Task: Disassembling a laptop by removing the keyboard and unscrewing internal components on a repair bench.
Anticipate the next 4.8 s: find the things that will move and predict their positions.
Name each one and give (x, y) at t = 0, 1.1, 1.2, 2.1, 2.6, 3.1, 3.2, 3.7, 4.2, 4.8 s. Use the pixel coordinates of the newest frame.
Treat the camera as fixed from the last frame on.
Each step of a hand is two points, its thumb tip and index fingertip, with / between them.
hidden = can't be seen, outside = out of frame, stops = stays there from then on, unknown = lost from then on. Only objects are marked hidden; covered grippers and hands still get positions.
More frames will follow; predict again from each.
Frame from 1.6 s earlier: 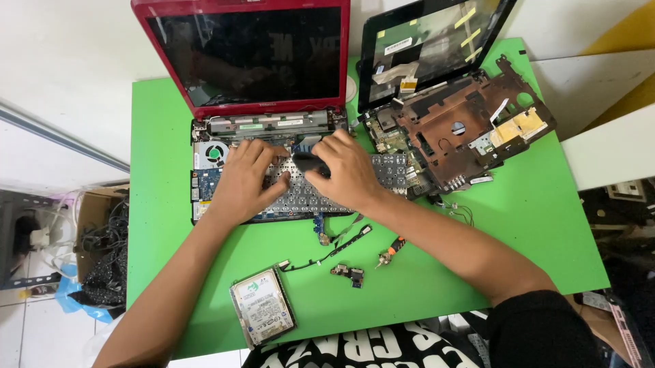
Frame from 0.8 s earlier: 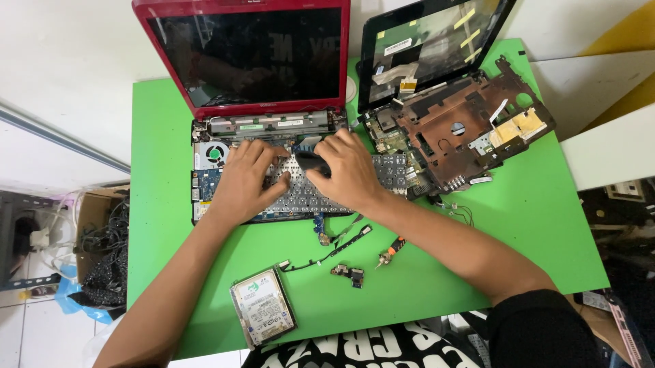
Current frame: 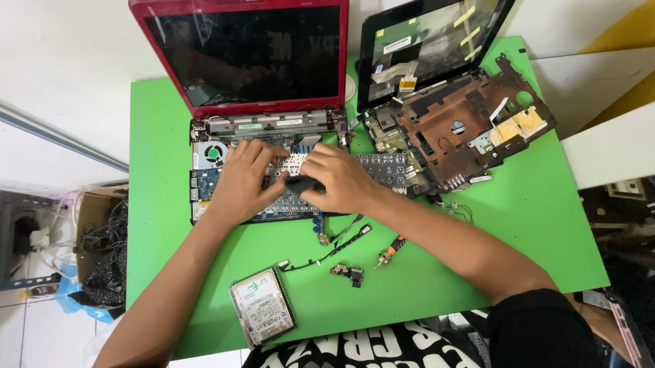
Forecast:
black cleaning pad: (303, 185) (304, 189) (304, 193) (309, 180) (310, 213) (310, 218) (314, 218) (323, 203) (324, 191) (321, 191)
left hand: (284, 176)/(285, 156) (285, 175)/(286, 154) (284, 175)/(286, 155) (286, 175)/(284, 156) (290, 177)/(278, 164) (304, 191)/(312, 175) (306, 197)/(311, 173) stops
right hand: (302, 186)/(304, 181) (303, 189)/(306, 185) (304, 193)/(306, 189) (307, 185)/(311, 180) (314, 212)/(311, 206) (310, 218)/(309, 207) (313, 219)/(313, 208) (320, 207)/(322, 199) (324, 191)/(321, 185) (322, 194)/(321, 187)

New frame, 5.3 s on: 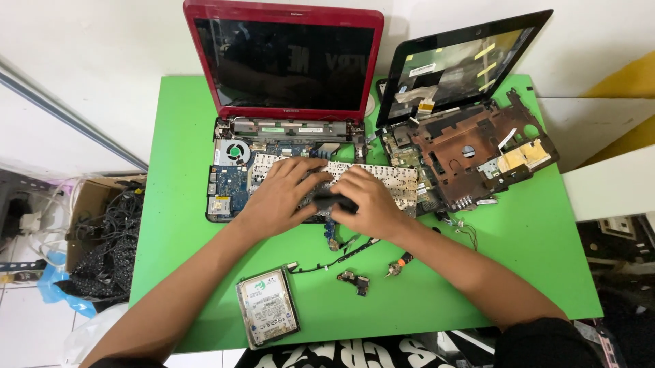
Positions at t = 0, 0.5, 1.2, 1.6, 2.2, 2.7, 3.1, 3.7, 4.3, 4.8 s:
black cleaning pad: (334, 204) (336, 195) (337, 189) (338, 187) (334, 209) (342, 204) (339, 227) (343, 206) (352, 200) (356, 194)
right hand: (331, 204)/(333, 198) (335, 195)/(336, 190) (345, 185)/(334, 178) (340, 188)/(333, 180) (328, 207)/(331, 203) (341, 206)/(339, 200) (336, 225)/(335, 221) (343, 204)/(341, 202) (354, 205)/(351, 201) (359, 199)/(355, 193)

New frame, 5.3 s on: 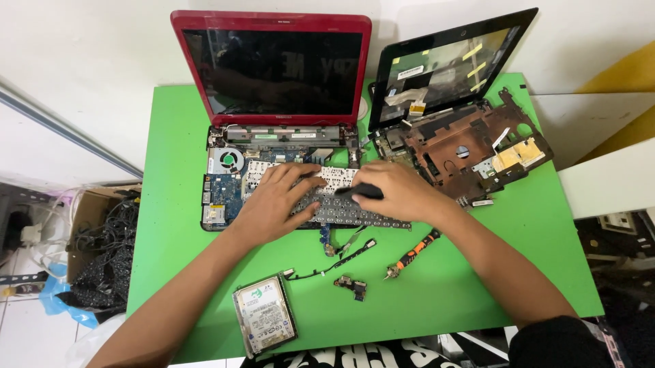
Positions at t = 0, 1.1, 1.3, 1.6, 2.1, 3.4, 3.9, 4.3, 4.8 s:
black cleaning pad: (361, 191) (354, 201) (355, 214) (356, 213) (351, 206) (354, 198) (356, 175) (358, 167) (346, 188)
right hand: (361, 200)/(358, 194) (358, 207)/(356, 202) (357, 217)/(356, 213) (358, 216)/(355, 214) (356, 211)/(353, 204) (354, 204)/(350, 199) (353, 179)/(349, 172) (356, 169)/(353, 162) (350, 190)/(345, 180)

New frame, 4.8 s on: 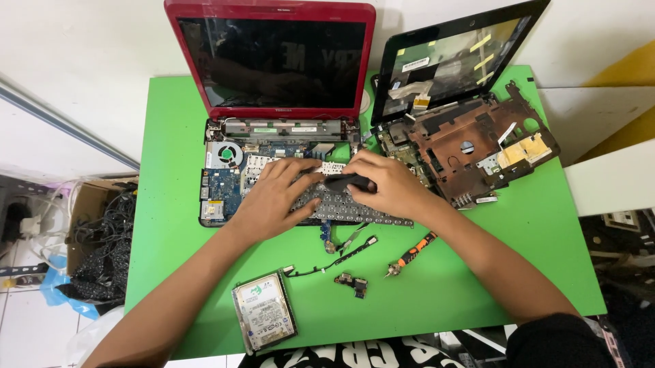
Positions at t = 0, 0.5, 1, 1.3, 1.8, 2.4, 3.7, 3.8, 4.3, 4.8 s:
black cleaning pad: (347, 183) (353, 168) (343, 190) (346, 172) (342, 179) (342, 159) (338, 178) (339, 175) (342, 179) (348, 168)
right hand: (352, 185)/(347, 175) (360, 167)/(350, 155) (353, 188)/(343, 179) (355, 170)/(345, 159) (346, 183)/(338, 172) (351, 160)/(346, 150) (342, 178)/(338, 169) (342, 177)/(338, 165) (342, 179)/(341, 170) (350, 168)/(351, 161)

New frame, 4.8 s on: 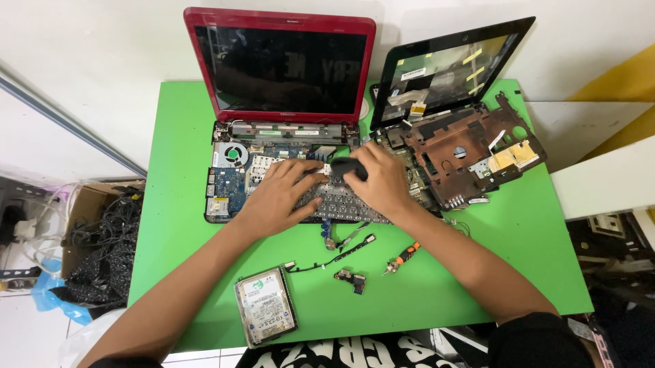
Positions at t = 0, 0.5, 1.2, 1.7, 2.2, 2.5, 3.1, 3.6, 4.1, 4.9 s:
black cleaning pad: (348, 169) (342, 174) (343, 181) (343, 182) (355, 167) (360, 170) (367, 181) (372, 189) (376, 196) (377, 203)
right hand: (349, 169)/(350, 163) (348, 174)/(346, 168) (345, 179)/(342, 173) (344, 180)/(342, 174) (354, 167)/(355, 165) (361, 170)/(358, 167) (373, 182)/(366, 174) (382, 194)/(371, 185) (381, 200)/(370, 195) (381, 206)/(362, 200)

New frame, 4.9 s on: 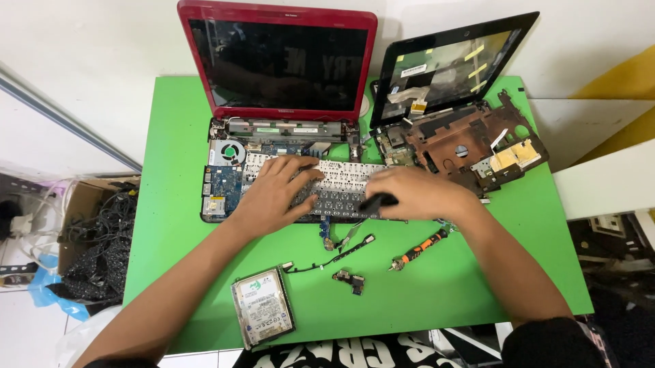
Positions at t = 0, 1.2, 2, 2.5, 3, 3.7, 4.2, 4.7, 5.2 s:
black cleaning pad: (378, 203) (369, 164) (362, 172) (361, 170) (354, 172) (362, 175) (367, 163) (377, 183) (386, 182)
right hand: (381, 207)/(363, 200) (374, 171)/(369, 158) (373, 172)/(364, 159) (372, 171)/(369, 161) (366, 171)/(362, 162) (375, 178)/(373, 163) (380, 169)/(376, 155) (388, 186)/(385, 174) (396, 187)/(385, 160)

